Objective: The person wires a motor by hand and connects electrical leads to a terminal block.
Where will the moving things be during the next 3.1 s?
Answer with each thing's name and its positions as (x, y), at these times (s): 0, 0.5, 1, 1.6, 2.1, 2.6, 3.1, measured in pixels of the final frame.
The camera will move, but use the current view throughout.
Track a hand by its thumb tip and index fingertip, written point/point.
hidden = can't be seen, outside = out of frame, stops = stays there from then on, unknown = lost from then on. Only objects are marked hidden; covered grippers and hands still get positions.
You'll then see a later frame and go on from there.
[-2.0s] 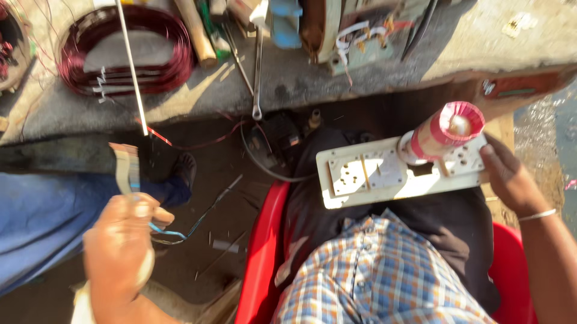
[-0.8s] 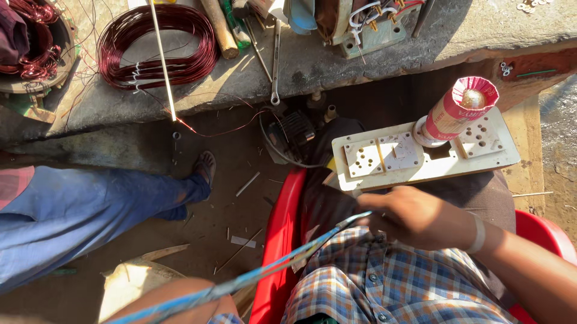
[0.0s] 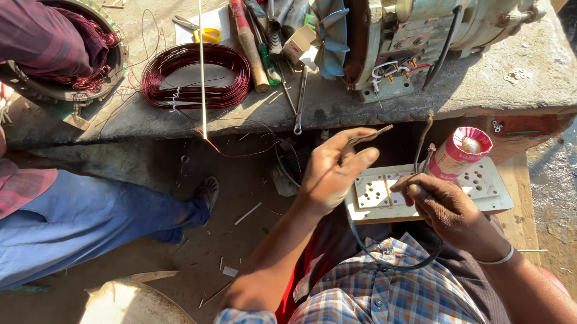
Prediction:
two-core test lead with stripped ends: (397, 267) (404, 274) (461, 189) (398, 273) (420, 213) (399, 224) (411, 256)
left hand: (373, 152)/(375, 134) (380, 141)/(400, 140) (441, 204)/(458, 174) (395, 179)/(398, 183) (245, 183)/(260, 160) (296, 179)/(295, 169) (340, 193)/(337, 186)
right hand: (412, 191)/(396, 190) (402, 188)/(386, 187) (401, 223)/(396, 205) (403, 195)/(391, 196) outside/(563, 128) (531, 168)/(511, 170) (531, 182)/(521, 192)

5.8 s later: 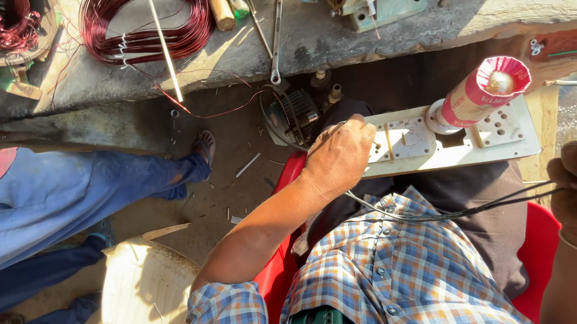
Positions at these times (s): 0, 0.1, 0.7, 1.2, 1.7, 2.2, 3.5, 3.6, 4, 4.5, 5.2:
two-core test lead with stripped ends: (442, 216) (443, 217) (444, 212) (421, 217) (390, 217) (369, 179) (368, 178) (368, 176) (369, 176) (360, 194) (362, 186)
left hand: (364, 146)/(367, 140) (363, 147)/(367, 138) (372, 154)/(373, 150) (440, 161)/(435, 144) (369, 109)/(390, 111) (342, 72)/(338, 62) (339, 57)/(340, 48) (339, 57)/(340, 48) (339, 57)/(340, 48) (356, 118)/(359, 112) (353, 100)/(355, 90)
right hand: outside/(575, 166) outside/(575, 166) outside/(570, 160) (570, 114)/(556, 127) (465, 102)/(447, 93) (444, 49)/(430, 45) (435, 44)/(419, 46) (437, 42)/(419, 45) (442, 40)/(426, 46) (437, 132)/(433, 127) (441, 118)/(437, 114)

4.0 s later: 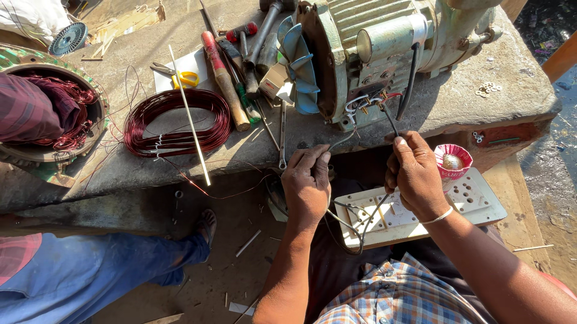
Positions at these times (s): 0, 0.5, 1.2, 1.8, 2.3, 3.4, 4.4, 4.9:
two-core test lead with stripped ends: (362, 245) (356, 261) (357, 254) (360, 247) (360, 245) (363, 272) (367, 276) (371, 271)
left hand: (327, 153)/(327, 147) (345, 197)/(346, 192) (341, 183)/(341, 176) (332, 160)/(331, 154) (332, 161)/(331, 154) (315, 183)/(318, 178) (290, 53)/(279, 35) (282, 86)/(290, 89)
right hand: (398, 139)/(387, 142) (409, 205)/(406, 201) (410, 194)/(406, 190) (397, 146)/(392, 146) (398, 143)/(392, 144) (449, 199)/(436, 202) (458, 200)/(450, 205) (455, 190)/(444, 191)

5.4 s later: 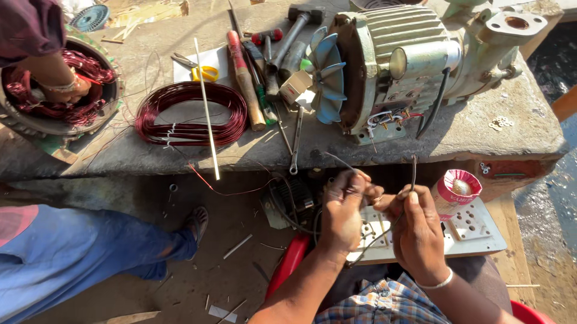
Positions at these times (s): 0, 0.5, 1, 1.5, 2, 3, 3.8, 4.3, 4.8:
two-core test lead with stripped ends: (359, 257) (352, 232) (353, 234) (352, 236) (353, 249) (364, 288) (362, 285) (363, 285) (370, 290)
left hand: (357, 177)/(364, 177) (340, 157)/(339, 148) (346, 157)/(347, 150) (348, 156)/(349, 152) (353, 172)/(354, 165) (328, 119)/(316, 62) (314, 49)/(309, 49) (335, 81)/(322, 37) (307, 38)/(306, 47)
right hand: (413, 195)/(403, 195) (415, 157)/(406, 165) (407, 153)/(401, 163) (408, 153)/(402, 164) (412, 173)/(402, 178) (469, 226)/(454, 234) (467, 223)/(453, 224) (467, 217)/(455, 228) (471, 221)/(458, 230)

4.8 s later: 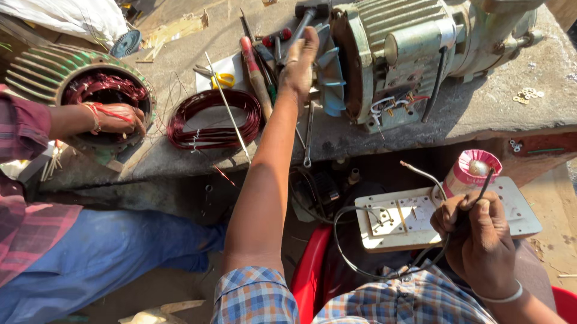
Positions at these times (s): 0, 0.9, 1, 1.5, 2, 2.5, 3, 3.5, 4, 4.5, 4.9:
two-core test lead with stripped ends: (379, 277) (360, 233) (356, 230) (357, 225) (356, 224) (358, 226) (355, 232) (357, 233) (362, 231) (375, 254) (372, 274)
left hand: (302, 35)/(304, 44) (336, 153)/(338, 147) (337, 152)/(336, 143) (349, 148)/(348, 140) (349, 148)/(348, 143) (350, 145)/(349, 141) (346, 147)/(343, 143) (347, 151)/(342, 149) (352, 160)/(352, 154) (393, 175)/(395, 171) (314, 152)/(300, 125)
right hand: (480, 205)/(468, 215) (417, 152)/(407, 160) (417, 146)/(408, 155) (411, 137)/(403, 148) (409, 137)/(402, 148) (408, 137)/(401, 147) (411, 140)/(408, 151) (418, 141)/(413, 152) (419, 147)/(413, 159) (438, 184)/(421, 190) (476, 197)/(460, 204)

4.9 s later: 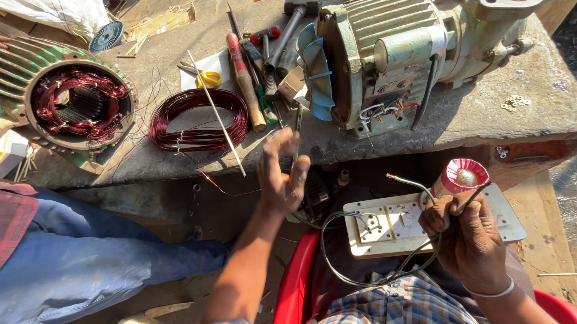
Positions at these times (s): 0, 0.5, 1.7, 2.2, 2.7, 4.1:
two-core test lead with stripped ends: (370, 284) (377, 279) (388, 275) (366, 251) (352, 225) (349, 225)
left hand: (309, 160)/(295, 132) (331, 106)/(303, 42) (396, 203)/(403, 193) (343, 174)/(348, 169) (344, 158)/(342, 146) (346, 157)/(345, 150)
right hand: (474, 205)/(458, 213) (483, 201)/(468, 212) (460, 194)/(446, 202) (421, 163)/(412, 173) (411, 146)/(405, 158) (410, 147)/(404, 158)

